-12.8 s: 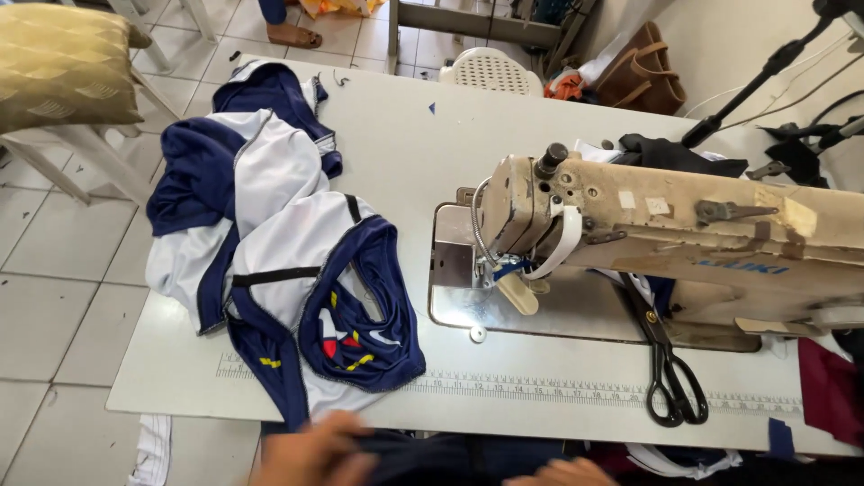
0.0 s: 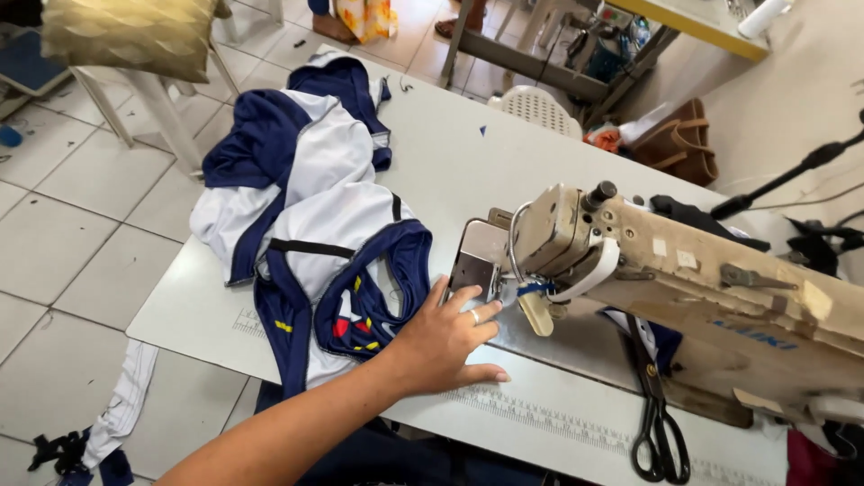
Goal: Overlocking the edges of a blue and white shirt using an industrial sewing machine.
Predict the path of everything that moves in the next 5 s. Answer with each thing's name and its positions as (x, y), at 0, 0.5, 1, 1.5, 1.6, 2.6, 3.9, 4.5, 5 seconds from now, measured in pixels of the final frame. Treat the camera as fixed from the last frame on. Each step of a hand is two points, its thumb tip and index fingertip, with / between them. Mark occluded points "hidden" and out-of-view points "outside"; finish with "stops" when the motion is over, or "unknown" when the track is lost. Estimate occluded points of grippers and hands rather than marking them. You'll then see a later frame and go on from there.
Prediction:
navy and white shirt with colored logo: (331, 223) (331, 223) (331, 223) (331, 223) (331, 223) (331, 223) (340, 234) (383, 221) (386, 217)
left hand: (505, 384)/(489, 338) (506, 386)/(488, 340) (507, 430)/(503, 376) (506, 441)/(498, 381) (506, 439)/(497, 381) (512, 388)/(513, 308) (438, 317)/(469, 290) (484, 287)/(506, 268) (483, 283)/(505, 262)

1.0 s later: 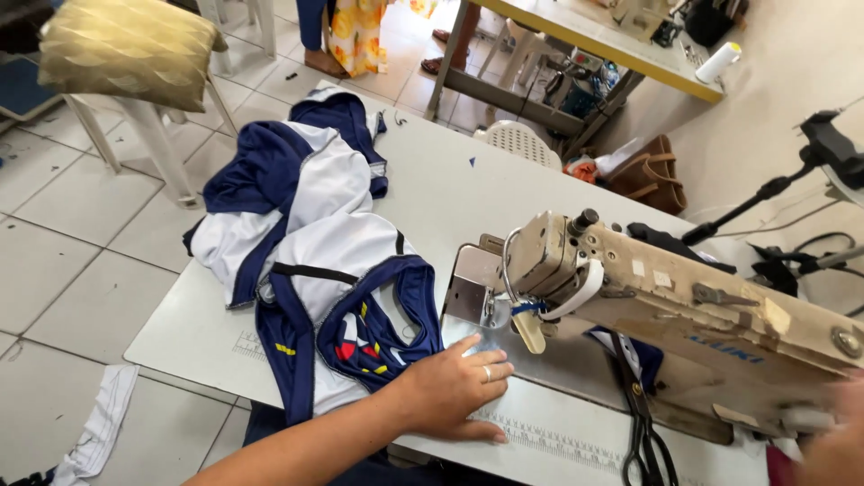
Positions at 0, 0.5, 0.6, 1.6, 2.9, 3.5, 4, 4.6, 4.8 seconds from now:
navy and white shirt with colored logo: (337, 246) (337, 246) (337, 246) (337, 246) (341, 255) (381, 243) (384, 239) (381, 246) (380, 250)
left hand: (503, 442)/(497, 390) (503, 451)/(493, 395) (503, 449)/(492, 394) (507, 400)/(505, 324) (434, 334)/(462, 308) (477, 305)/(497, 287) (476, 302)/(496, 282) (484, 371)/(491, 339) (484, 372)/(491, 340)
right hand: (752, 373)/(764, 367) (496, 314)/(491, 319) (497, 312)/(491, 317) (505, 358)/(516, 380) (461, 392)/(461, 389) (491, 375)/(494, 373) (487, 377)/(488, 374) (507, 326)/(523, 325) (509, 344)/(537, 333)

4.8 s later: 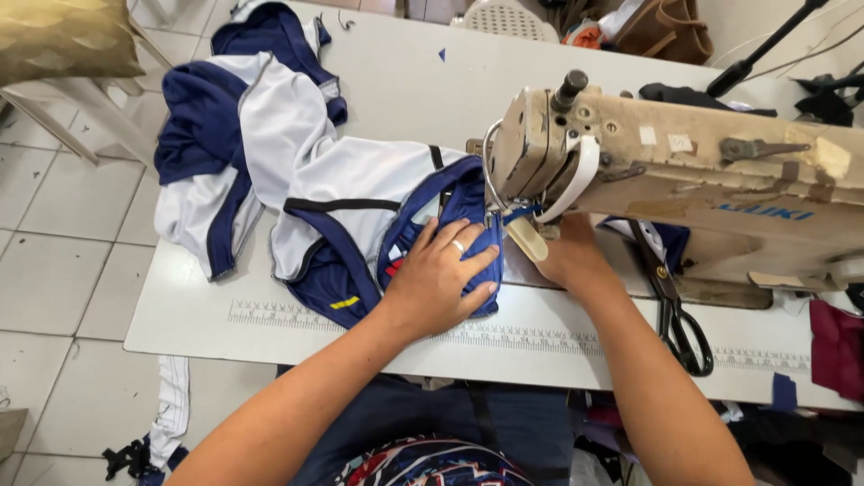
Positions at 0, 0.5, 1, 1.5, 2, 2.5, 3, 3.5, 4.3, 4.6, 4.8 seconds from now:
navy and white shirt with colored logo: (348, 178) (342, 174) (340, 173) (341, 171) (341, 165) (344, 172) (358, 221) (362, 228) (353, 230) (352, 223) (353, 213)
left hand: (492, 285)/(494, 250) (489, 276)/(494, 241) (489, 280)/(494, 244) (491, 278)/(496, 240) (492, 273)/(496, 235) (464, 278)/(447, 232) (483, 395)/(478, 379) (482, 308)/(487, 275) (474, 285)/(495, 267) (473, 271)/(493, 256) (472, 260)/(491, 248)
right hand: (517, 250)/(547, 232) (737, 302)/(766, 282) (653, 258)/(654, 237) (522, 231)/(533, 239) (562, 230)/(562, 241) (537, 242)/(561, 259) (493, 295)/(480, 283) (512, 332)/(502, 326) (510, 332)/(500, 320) (509, 323)/(499, 308) (507, 315)/(498, 299)

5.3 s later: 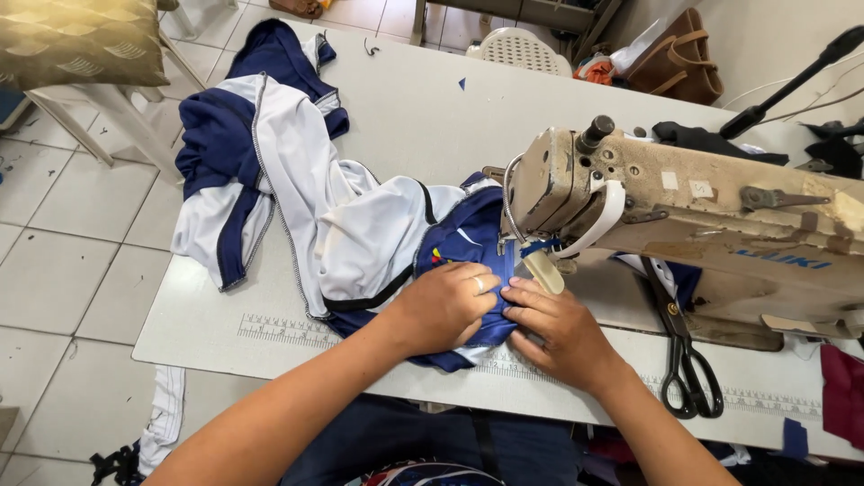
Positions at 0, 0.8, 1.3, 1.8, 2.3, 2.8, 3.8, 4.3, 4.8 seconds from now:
navy and white shirt with colored logo: (373, 227) (369, 227) (364, 217) (402, 213) (404, 218) (408, 203) stops
white and navy shirt piece: (217, 229) (217, 229) (217, 229) (162, 281) (320, 473) (392, 442) stops
left hand: (483, 302)/(493, 295) (213, 120)/(175, 64) (245, 46)/(241, 25) (176, 216)/(172, 218) outside/(396, 445) (498, 339)/(499, 290) (506, 307)/(502, 264) (503, 299)/(501, 258) (501, 302)/(498, 258)
right hand: (512, 329)/(505, 314) (511, 325)/(502, 309) (507, 323)/(498, 306) (506, 325)/(499, 307) (506, 324)/(500, 313) (512, 323)/(512, 314) (519, 291)/(513, 281) (619, 342)/(609, 305) (768, 368)/(763, 336)

